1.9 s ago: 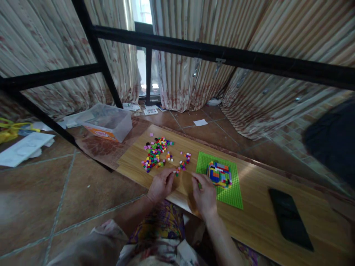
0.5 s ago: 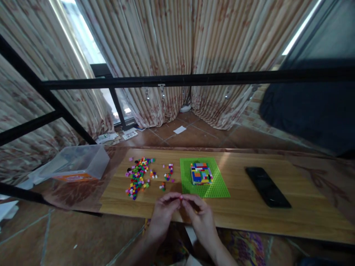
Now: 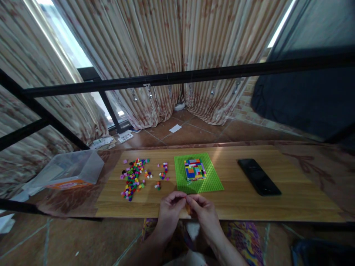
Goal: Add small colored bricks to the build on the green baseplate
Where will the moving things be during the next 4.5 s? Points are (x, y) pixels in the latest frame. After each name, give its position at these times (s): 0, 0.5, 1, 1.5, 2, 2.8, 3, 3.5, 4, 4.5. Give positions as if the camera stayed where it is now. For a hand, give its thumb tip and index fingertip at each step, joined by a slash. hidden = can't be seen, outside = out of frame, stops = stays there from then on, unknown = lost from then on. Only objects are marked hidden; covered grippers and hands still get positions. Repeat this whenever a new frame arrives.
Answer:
small pinkish-red brick: (186, 197) (200, 179) (196, 177) (197, 177) (197, 176) (182, 196) (184, 197) (200, 179) (197, 176) (197, 177)
left hand: (187, 200)/(186, 197) (170, 193)/(171, 192) (160, 194)/(162, 192) (160, 194)/(162, 191) (161, 194)/(162, 192) (178, 198)/(177, 194) (185, 199)/(184, 194) (178, 194)/(177, 192) (157, 195)/(157, 193) (157, 196)/(158, 193)
right hand: (188, 197)/(186, 201) (202, 180)/(199, 181) (196, 176)/(197, 179) (198, 175)/(197, 178) (198, 174)/(197, 177) (186, 197)/(182, 194) (187, 201)/(182, 198) (203, 181)/(201, 181) (198, 177)/(197, 176) (199, 178)/(199, 176)

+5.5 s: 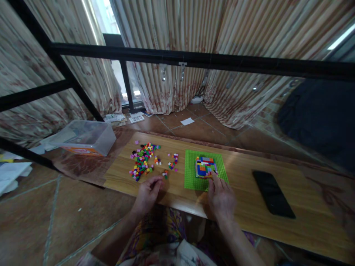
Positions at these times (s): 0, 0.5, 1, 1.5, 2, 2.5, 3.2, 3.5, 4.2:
small green brick: (163, 174) (164, 176) (186, 184) (212, 174) (212, 174) (211, 174) hidden hidden hidden
left hand: (161, 182)/(163, 179) (161, 180)/(166, 172) (161, 178)/(165, 173) (162, 178)/(165, 173) (162, 178)/(165, 173) (162, 178)/(165, 173) (165, 176)/(166, 172) (166, 175)/(167, 176) (192, 195)/(193, 199)
right hand: (211, 181)/(210, 173) (168, 181)/(168, 178) (186, 185)/(185, 184) (213, 177)/(211, 175) (213, 177)/(213, 174) (214, 181)/(211, 175) (215, 182)/(213, 175) (213, 188)/(211, 181) (194, 200)/(187, 192)

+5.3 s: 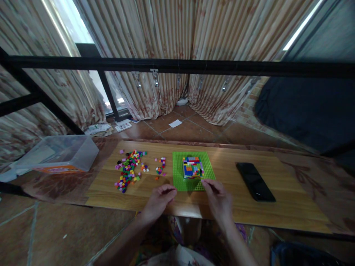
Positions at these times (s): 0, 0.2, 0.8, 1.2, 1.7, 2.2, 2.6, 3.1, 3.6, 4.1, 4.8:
small white brick: (202, 181) (202, 173) (200, 173) (201, 173) (201, 173) (174, 196) (187, 196) (197, 186) (205, 179) (199, 172) (202, 172)
left hand: (177, 192)/(178, 195) (158, 188)/(159, 187) (154, 189)/(156, 188) (154, 189)/(156, 188) (155, 189)/(155, 188) (175, 192)/(175, 191) (188, 191)/(188, 191) (191, 193)/(190, 189) (176, 186)/(176, 185) (155, 183)/(157, 180) (157, 182)/(158, 180)
right hand: (203, 183)/(201, 183) (203, 175)/(201, 175) (200, 175)/(200, 175) (202, 174)/(201, 174) (202, 173)/(200, 174) (183, 198)/(179, 192) (187, 201)/(185, 195) (192, 199)/(186, 195) (206, 180)/(205, 179) (201, 172)/(202, 173) (202, 171)/(203, 174)

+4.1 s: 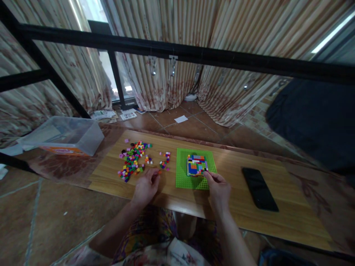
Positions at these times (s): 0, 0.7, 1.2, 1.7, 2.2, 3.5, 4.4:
small orange brick: (160, 173) hidden hidden (183, 186) (202, 186) (207, 172) hidden
left hand: (158, 176)/(160, 173) (160, 175)/(161, 174) (162, 175)/(164, 176) (185, 186)/(183, 181) (188, 189)/(186, 185) (191, 181)/(191, 167) (193, 183)/(193, 168)
right hand: (206, 172)/(206, 173) (208, 170)/(207, 174) (208, 171)/(208, 174) (192, 189)/(188, 183) (205, 188)/(201, 185) (209, 171)/(206, 171) (212, 176)/(208, 179)

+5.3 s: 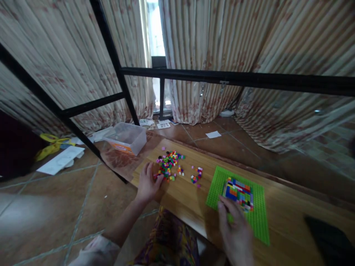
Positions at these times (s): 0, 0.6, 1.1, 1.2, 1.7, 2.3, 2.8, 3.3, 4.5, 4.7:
pile of small colored bricks: (169, 165) (173, 159) (176, 173) stops
small purple brick: hidden hidden hidden hidden hidden hidden hidden hidden (224, 230) (248, 236)
small yellow brick: hidden hidden hidden hidden hidden hidden hidden hidden (220, 228) (213, 231)
small orange brick: hidden hidden hidden hidden hidden hidden hidden hidden (217, 227) (209, 229)
left hand: (162, 175)/(154, 163) (176, 167)/(171, 158) (165, 154)/(167, 149) (168, 156)/(171, 151) (166, 156)/(170, 152) (171, 158)/(175, 157) (158, 159)/(160, 156) (157, 159)/(158, 156) (218, 230)/(223, 237) (211, 234)/(215, 238)
right hand: (220, 205)/(218, 198) (181, 166)/(184, 160) (169, 152)/(167, 151) (169, 156)/(166, 155) (179, 162)/(176, 160) (193, 182)/(192, 176) (186, 180)/(185, 173) (182, 177)/(183, 171) (228, 230)/(220, 223) (252, 243)/(243, 229)

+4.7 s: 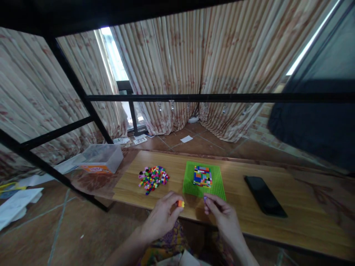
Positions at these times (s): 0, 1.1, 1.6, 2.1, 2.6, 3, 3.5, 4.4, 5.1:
small purple brick: (205, 198) (204, 167) (202, 168) (201, 168) (201, 168) hidden hidden hidden hidden
small yellow brick: (183, 204) (182, 194) (183, 195) (183, 196) (184, 195) (183, 187) (195, 194) (209, 172) (205, 167)
small orange brick: (180, 204) (180, 195) (181, 196) (182, 196) (182, 196) (180, 187) (192, 194) (180, 187) (179, 190)
left hand: (181, 206)/(185, 209) (180, 197)/(183, 195) (181, 197)/(184, 196) (181, 198)/(185, 197) (181, 198)/(184, 197) (183, 189)/(184, 185) (195, 198)/(194, 197) (182, 189)/(182, 190) (180, 193)/(180, 193)
right hand: (206, 200)/(203, 197) (205, 165)/(203, 166) (204, 168)/(203, 169) (203, 167)/(201, 168) (202, 168)/(200, 168) (197, 177)/(195, 175) (195, 197)/(193, 196) (210, 174)/(209, 174) (205, 166)/(204, 169)

